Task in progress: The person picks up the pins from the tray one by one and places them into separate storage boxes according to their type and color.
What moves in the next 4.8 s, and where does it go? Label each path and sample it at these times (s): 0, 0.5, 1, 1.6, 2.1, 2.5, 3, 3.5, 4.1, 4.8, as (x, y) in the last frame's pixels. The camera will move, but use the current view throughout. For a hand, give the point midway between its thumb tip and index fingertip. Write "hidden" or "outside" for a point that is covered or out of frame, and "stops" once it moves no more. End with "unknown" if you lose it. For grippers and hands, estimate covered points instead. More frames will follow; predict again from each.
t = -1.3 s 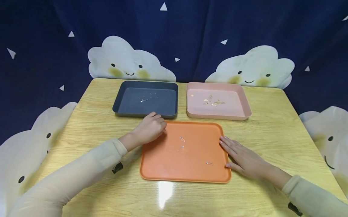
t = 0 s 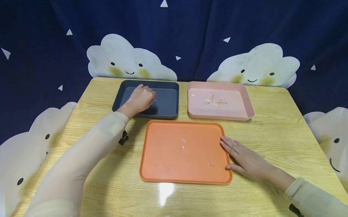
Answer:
left hand: (154, 99) (152, 97) (169, 109) (182, 137) (181, 141) (179, 138) (169, 128) (155, 112) (140, 92) (155, 101)

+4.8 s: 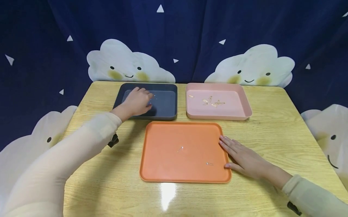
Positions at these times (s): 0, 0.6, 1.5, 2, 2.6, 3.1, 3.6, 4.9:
silver safety pin: (181, 149) (181, 149) (183, 152) (183, 153) (180, 151) (169, 129) (151, 102) hidden
left hand: (154, 102) (180, 140) (185, 150) (183, 149) (181, 148) (168, 126) (150, 101) (132, 99)

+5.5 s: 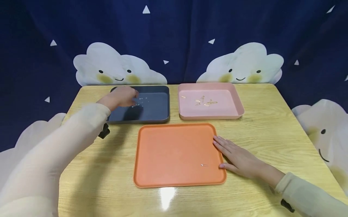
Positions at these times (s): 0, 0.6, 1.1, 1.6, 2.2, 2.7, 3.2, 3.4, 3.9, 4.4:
silver safety pin: (204, 165) (204, 165) hidden hidden hidden (170, 134) (147, 101) (140, 96) (133, 103) hidden
left hand: (137, 103) (188, 151) (205, 165) (206, 162) (189, 156) (169, 132) (148, 104) (142, 98) (135, 100) (132, 101)

